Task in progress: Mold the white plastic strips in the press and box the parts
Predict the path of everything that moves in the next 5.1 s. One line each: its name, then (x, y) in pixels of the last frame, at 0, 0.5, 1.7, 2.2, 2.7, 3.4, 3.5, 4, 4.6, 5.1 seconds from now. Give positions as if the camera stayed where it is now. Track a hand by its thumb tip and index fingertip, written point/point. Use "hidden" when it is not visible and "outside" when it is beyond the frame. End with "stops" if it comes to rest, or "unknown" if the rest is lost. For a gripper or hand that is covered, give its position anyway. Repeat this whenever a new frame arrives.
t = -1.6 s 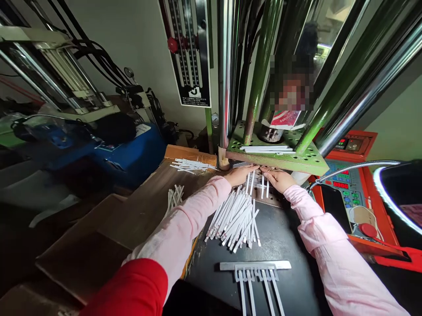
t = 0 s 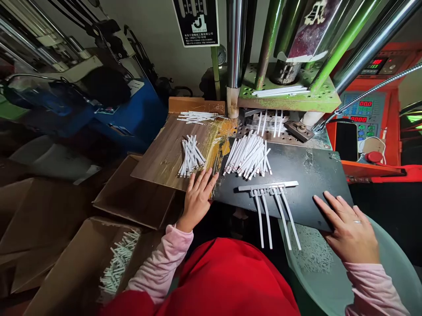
slotted metal bar: (268, 185) (268, 185) (235, 198) (253, 202) stops
bunch of white plastic strips: (276, 220) (276, 220) (202, 134) (192, 150) hidden hidden hidden hidden hidden hidden
white plastic runner: (267, 191) (267, 191) (245, 192) hidden hidden hidden hidden hidden hidden hidden
left hand: (203, 195)/(218, 174) (229, 203)/(233, 181) (208, 134)/(214, 149) (201, 150)/(197, 148) (231, 166)/(230, 169) (250, 172)/(244, 176) (261, 177)/(252, 181) (243, 190)/(243, 194) (250, 188)/(250, 191) (246, 182)/(248, 184)
right hand: (325, 221)/(317, 197) (319, 225)/(316, 201) (259, 195)/(256, 194) unknown

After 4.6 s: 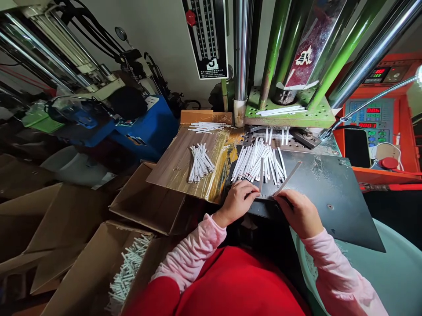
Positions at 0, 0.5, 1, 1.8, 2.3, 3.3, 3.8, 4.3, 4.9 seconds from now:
slotted metal bar: (264, 199) (264, 199) (264, 199) (264, 199) (267, 187) (275, 181) (276, 168) (252, 151) (293, 131)
slotted metal bar: hidden hidden hidden (278, 117) (278, 117) (279, 113) (279, 112) (304, 169) (277, 189)
bunch of white plastic strips: (277, 136) (277, 136) (277, 136) (277, 136) (277, 136) (277, 136) (269, 131) (298, 210) (282, 223)
bunch of white plastic strips: (274, 180) (271, 177) (271, 177) (276, 175) (273, 175) (275, 189) (274, 185) (244, 151) (277, 155)
white plastic runner: hidden hidden hidden hidden hidden hidden hidden (301, 176) (277, 195)
left hand: (259, 193)/(260, 196) (255, 186)/(257, 189) (249, 176)/(250, 178) (252, 191)/(252, 195) (252, 192)/(252, 196) (248, 196)/(250, 193) (249, 190)/(249, 188) (231, 171)/(233, 169) (262, 151)/(266, 148)
right hand: (277, 197)/(275, 199) (273, 196)/(274, 200) (285, 177)/(288, 178) (288, 198)/(288, 200) (283, 195)/(284, 199) unknown

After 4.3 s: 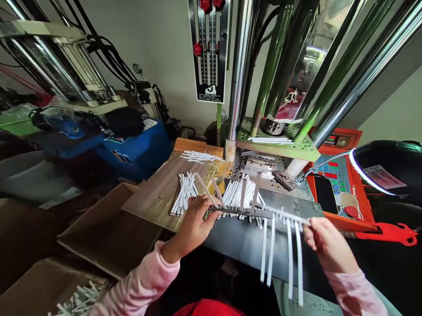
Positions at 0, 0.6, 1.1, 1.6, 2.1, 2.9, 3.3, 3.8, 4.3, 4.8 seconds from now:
slotted metal bar: (239, 212) (270, 193) (259, 154) (258, 154) (261, 155) (264, 164) (264, 164) (264, 164) (264, 164) hidden
slotted metal bar: (285, 215) (262, 232) (262, 232) (262, 232) (262, 232) (262, 232) (262, 232) (262, 232) (262, 232) (250, 241)
bunch of white plastic strips: (282, 256) (267, 272) (267, 272) (267, 272) (267, 272) (267, 272) (267, 272) (267, 272) (267, 272) (251, 225)
bunch of white plastic strips: (232, 193) (261, 200) (260, 170) (260, 169) (261, 174) stops
white plastic runner: (284, 220) (262, 238) (262, 238) (262, 238) (262, 238) (262, 238) (262, 238) (262, 238) (262, 238) (250, 237)
left hand: (218, 211)/(220, 208) (249, 191)/(252, 189) unknown
right hand: (308, 222)/(306, 233) (286, 200)/(281, 196) (272, 155)/(270, 157) unknown

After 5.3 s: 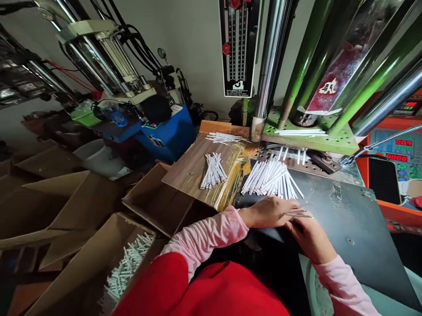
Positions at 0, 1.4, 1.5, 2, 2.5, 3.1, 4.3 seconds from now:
left hand: (297, 213)/(298, 216) (265, 180)/(259, 179) (271, 182)/(264, 180) (279, 182)/(275, 180) (276, 193)/(274, 197) (268, 206)/(267, 209) (280, 201)/(274, 200)

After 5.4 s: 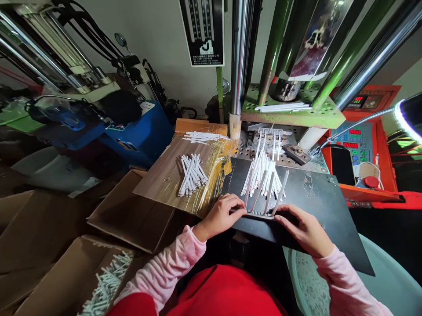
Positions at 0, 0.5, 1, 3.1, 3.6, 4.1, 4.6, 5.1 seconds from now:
slotted metal bar: (269, 131) (269, 131) hidden (272, 211) stops
slotted metal bar: (260, 216) (262, 196) (261, 193) (267, 133) (269, 134) stops
bunch of white plastic strips: (269, 145) (269, 145) hidden (272, 244) stops
bunch of white plastic strips: (266, 192) (261, 191) (259, 190) (266, 145) (270, 148) stops
left hand: (245, 212)/(244, 211) (239, 201)/(242, 198) (237, 196)/(238, 196) unknown
right hand: (278, 213)/(277, 212) (287, 133)/(287, 134) unknown

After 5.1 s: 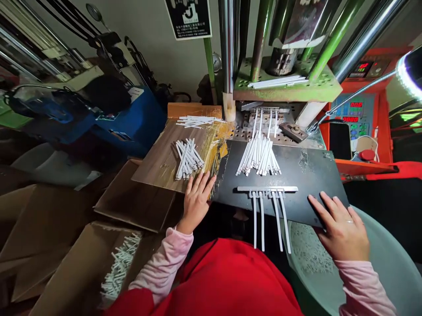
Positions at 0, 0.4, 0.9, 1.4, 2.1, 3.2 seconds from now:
slotted metal bar: (267, 189) (267, 189) (267, 189) (257, 191) (265, 195) (256, 194)
bunch of white plastic strips: (270, 223) (270, 223) (270, 223) (266, 220) (270, 178) (198, 148)
left hand: (202, 197)/(215, 177) (203, 197)/(216, 177) (220, 201)/(223, 180) (235, 188)/(237, 188) (276, 172)/(275, 182) (196, 132)/(199, 146)
right hand: (319, 221)/(312, 198) (318, 220)/(312, 197) (314, 224)/(313, 200) (278, 197)/(271, 191) (266, 195)/(268, 191) (294, 193)/(296, 181)

